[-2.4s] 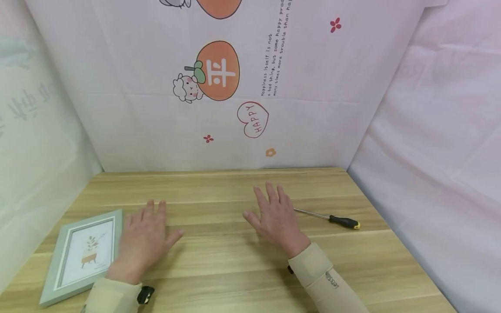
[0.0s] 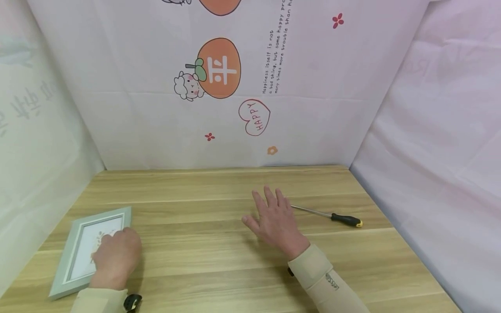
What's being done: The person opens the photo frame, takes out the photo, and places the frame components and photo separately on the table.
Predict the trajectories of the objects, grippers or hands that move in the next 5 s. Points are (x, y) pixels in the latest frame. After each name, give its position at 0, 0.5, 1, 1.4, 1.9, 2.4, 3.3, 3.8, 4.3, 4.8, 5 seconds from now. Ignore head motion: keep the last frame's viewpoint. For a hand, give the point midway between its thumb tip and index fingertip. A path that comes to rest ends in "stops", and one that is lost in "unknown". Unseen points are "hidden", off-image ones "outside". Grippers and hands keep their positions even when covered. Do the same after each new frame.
pale green photo frame: (94, 249) (106, 244) (113, 242) (118, 240) (125, 237) (134, 236) (148, 235) (155, 233) (163, 233) stops
left hand: (132, 240) (142, 239) (148, 238) (152, 238) (159, 236) (166, 235) (180, 235) (186, 234) (194, 236) (186, 234) (180, 229)

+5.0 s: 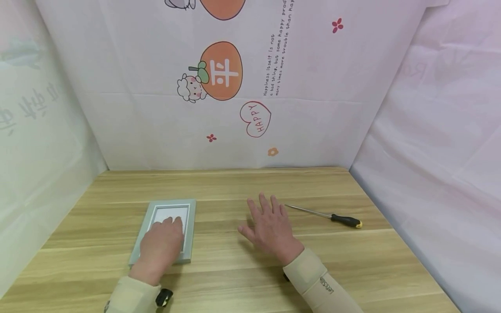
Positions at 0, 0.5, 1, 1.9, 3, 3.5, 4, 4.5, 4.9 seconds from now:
pale green photo frame: (166, 231) (166, 231) (167, 231) (180, 230) (197, 230) (205, 230) (209, 231) (212, 231) (217, 232)
left hand: (182, 228) (155, 229) (150, 236) (162, 237) (180, 235) (188, 236) (192, 237) (195, 237) (198, 237)

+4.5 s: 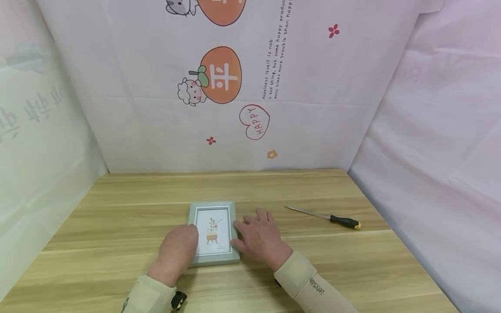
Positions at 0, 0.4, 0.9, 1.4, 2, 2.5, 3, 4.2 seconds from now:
pale green photo frame: (212, 232) (216, 233) (220, 232) (224, 232) (229, 231) (231, 231) stops
left hand: (195, 238) (198, 238) (202, 238) (206, 238) (212, 237) (215, 235) (216, 236) (220, 236)
right hand: (238, 232) (241, 233) (245, 233) (249, 232) (254, 232) (255, 231) (257, 233) (264, 239)

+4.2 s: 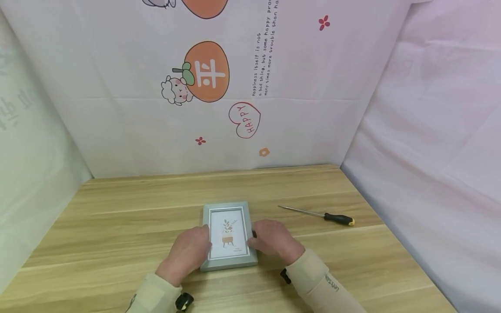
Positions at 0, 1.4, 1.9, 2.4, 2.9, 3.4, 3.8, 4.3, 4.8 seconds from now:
pale green photo frame: (228, 235) (224, 231) (221, 231) (217, 230) (215, 230) (212, 232) (210, 231) (206, 225) (200, 223)
left hand: (212, 242) (221, 228) (248, 235) (246, 235) (242, 235) (237, 233) (230, 228) (217, 224) (204, 216)
right hand: (258, 243) (251, 217) (245, 214) (242, 213) (239, 214) (237, 213) (242, 211) (240, 220) (240, 224)

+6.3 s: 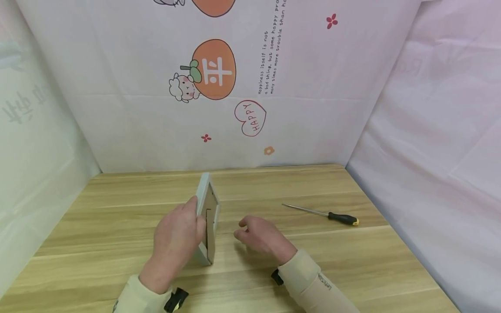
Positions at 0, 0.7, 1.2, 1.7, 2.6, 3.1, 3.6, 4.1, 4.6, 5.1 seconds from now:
pale green photo frame: (207, 219) (210, 218) (213, 221) (217, 222) (229, 224) (234, 226) (236, 228) stops
left hand: (202, 207) (199, 208) (199, 210) (202, 211) (217, 230) (219, 236) (223, 240) (226, 239) (228, 236) (232, 246)
right hand: (243, 229) (244, 228) (243, 228) (241, 230) (254, 227) (259, 226) (262, 225) (264, 225) (266, 227) (267, 232)

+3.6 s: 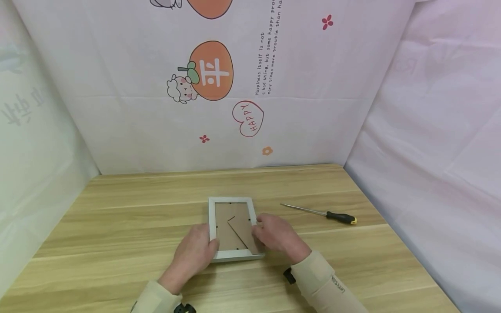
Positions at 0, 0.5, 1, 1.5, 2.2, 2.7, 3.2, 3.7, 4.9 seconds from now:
left hand: (222, 239) (224, 239) (227, 236) (231, 246) (230, 246) (229, 242) (231, 239) stops
right hand: (261, 224) (263, 224) (264, 226) (265, 231) (267, 232) (269, 224) (284, 210) (320, 212) (333, 217)

